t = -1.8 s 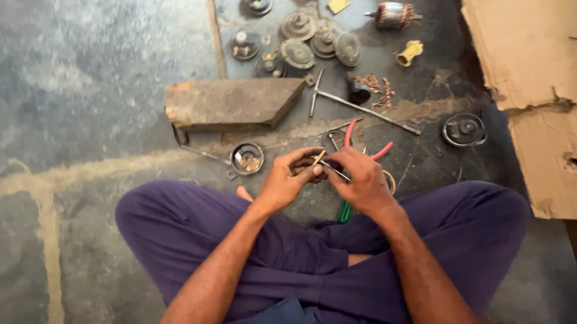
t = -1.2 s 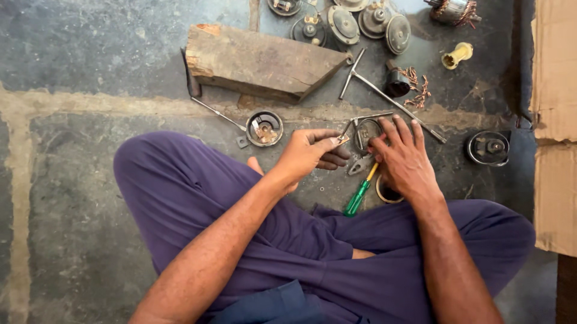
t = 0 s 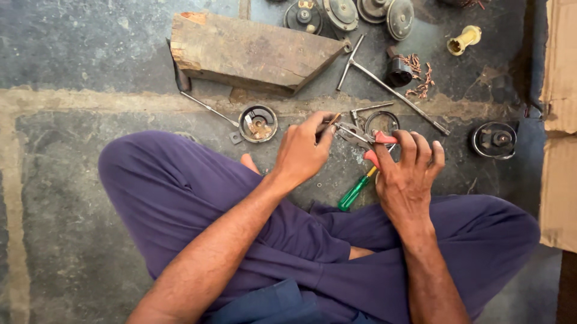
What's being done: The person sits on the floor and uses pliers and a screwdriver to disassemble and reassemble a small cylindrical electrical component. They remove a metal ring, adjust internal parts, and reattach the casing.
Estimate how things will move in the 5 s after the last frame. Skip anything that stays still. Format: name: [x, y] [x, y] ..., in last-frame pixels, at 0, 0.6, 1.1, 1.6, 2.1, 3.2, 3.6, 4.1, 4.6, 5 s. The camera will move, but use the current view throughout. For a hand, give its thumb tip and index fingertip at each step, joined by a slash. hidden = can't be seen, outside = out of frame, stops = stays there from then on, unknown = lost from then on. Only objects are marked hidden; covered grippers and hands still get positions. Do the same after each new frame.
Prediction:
red-handled pliers: [371, 143] [370, 156] [367, 163] [374, 148] [371, 152] [368, 162] [367, 154] stops
plunger rod with copper contact plate: [330, 124] [336, 132] [337, 128] [338, 125] [336, 133] [345, 146] [337, 136] [338, 128] stops
left hand: [333, 128]/[333, 113] [333, 145]/[336, 126] [329, 156]/[330, 133] [327, 132]/[337, 127] [328, 133]/[341, 128] [331, 145]/[339, 142] [333, 135]/[341, 129] [334, 133]/[338, 119] [333, 143]/[338, 119] [334, 133]/[338, 120]
right hand: [370, 154]/[378, 138] [367, 163]/[378, 149] [365, 171]/[375, 159] [378, 169]/[379, 146] [377, 167]/[377, 147] [370, 175]/[376, 157] [375, 172]/[374, 149] [370, 164]/[377, 144] [370, 165]/[379, 152] [368, 170]/[371, 157]

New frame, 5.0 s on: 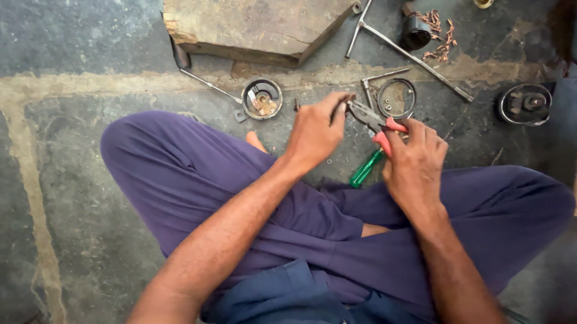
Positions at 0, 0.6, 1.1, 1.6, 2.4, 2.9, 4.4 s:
red-handled pliers: [379, 126] [373, 135] [374, 135] [375, 139] [377, 149] [373, 150] [387, 126]
plunger rod with copper contact plate: [349, 99] [346, 82] [354, 94] [359, 99] [360, 109] [357, 105] [356, 113]
left hand: [344, 105]/[348, 91] [345, 96]/[352, 97] [347, 101]/[354, 89] [346, 104]/[357, 91] [343, 118]/[360, 103] [338, 115]/[355, 100] [345, 103]/[360, 61]
right hand: [382, 144]/[385, 130] [374, 150]/[361, 153] [375, 152]/[365, 156] [378, 153]/[365, 156] [376, 158]/[376, 176] [370, 157]/[366, 171] [384, 139]/[390, 115]

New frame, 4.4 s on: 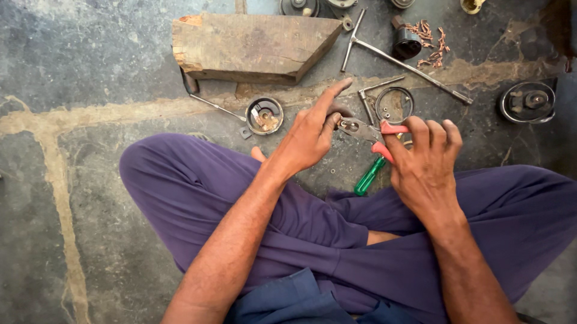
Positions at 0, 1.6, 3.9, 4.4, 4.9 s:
red-handled pliers: [377, 136] [432, 133] stops
plunger rod with copper contact plate: [348, 125] hidden hidden [386, 130] [399, 198]
black cylindrical solenoid body: hidden hidden hidden [355, 158] [330, 156]
left hand: [338, 117]/[347, 77] [341, 136]/[346, 133] [383, 214]/[405, 196] [328, 148]/[366, 130] [311, 179]/[338, 118]
right hand: [378, 149]/[383, 125] [413, 132]/[422, 116] unknown

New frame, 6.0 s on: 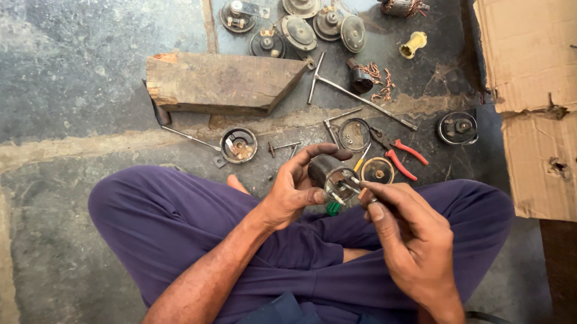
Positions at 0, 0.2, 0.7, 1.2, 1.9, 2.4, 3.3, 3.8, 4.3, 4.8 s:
plunger rod with copper contact plate: [359, 192] [344, 188] hidden hidden hidden hidden hidden hidden hidden hidden
black cylindrical solenoid body: [333, 176] [331, 173] [338, 172] [348, 190] [329, 185] [312, 168] [288, 150] [303, 153] stops
short steel pin: [293, 152] [293, 152] [293, 152] [293, 152] [293, 152] hidden hidden [316, 170] [309, 166] [306, 162]
left hand: [322, 196]/[334, 147] [326, 196]/[332, 146] [338, 190]/[331, 146] [348, 206]/[343, 160] [335, 199]/[341, 159] [329, 184]/[321, 147] [300, 166]/[290, 122] [302, 168]/[302, 130] [308, 171]/[308, 136] [310, 169]/[305, 131]
right hand: [371, 204]/[366, 182] [361, 197]/[373, 171] [359, 176]/[343, 164] [355, 178]/[344, 174] [352, 170]/[342, 167] [342, 168]/[338, 158] [311, 182]/[302, 168] [328, 176]/[329, 167] [309, 169]/[316, 158] [313, 169]/[314, 156]

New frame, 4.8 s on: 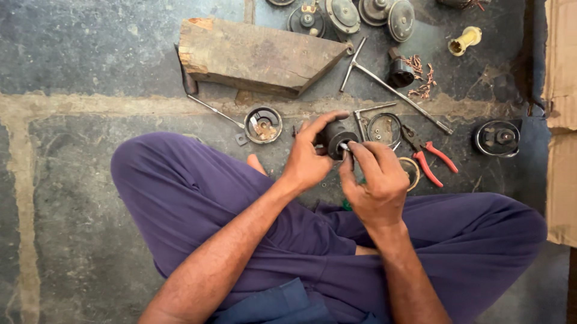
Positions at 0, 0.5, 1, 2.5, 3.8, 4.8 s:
plunger rod with copper contact plate: hidden [343, 123] [367, 138] [376, 162] hidden hidden
black cylindrical solenoid body: [339, 140] [353, 141] [359, 150] [370, 162] [335, 154] [325, 155]
left hand: [343, 155]/[346, 114] [338, 155]/[335, 98] [362, 163]/[351, 124] [369, 185]/[356, 139] [331, 135]/[331, 136] [321, 130]/[340, 145]
right hand: [350, 155]/[355, 141] [372, 159]/[370, 156] [371, 168]/[367, 147] [376, 170]/[372, 153] [335, 184]/[352, 141] [460, 141]/[462, 137]

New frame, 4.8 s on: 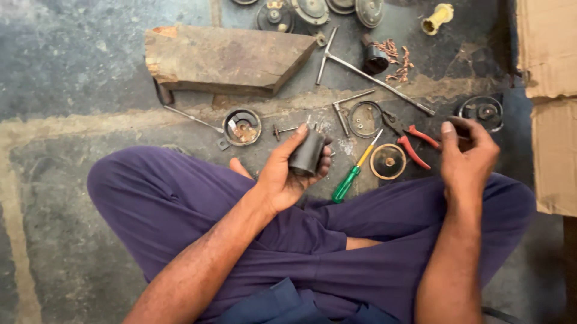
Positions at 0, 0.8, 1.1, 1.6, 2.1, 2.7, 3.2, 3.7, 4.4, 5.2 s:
black cylindrical solenoid body: [307, 151] [325, 140] [330, 145] [324, 150] [321, 151] [323, 149] stops
left hand: [300, 127]/[322, 140] [340, 154]/[330, 123] [344, 161]/[334, 131] [332, 167]/[328, 132] [327, 169]/[323, 133] [318, 161]/[318, 128] [326, 161]/[318, 133] [325, 159]/[325, 136] [320, 161]/[325, 135] [325, 161]/[325, 134]
right hand: [446, 123]/[449, 118] [544, 87]/[571, 72] unknown

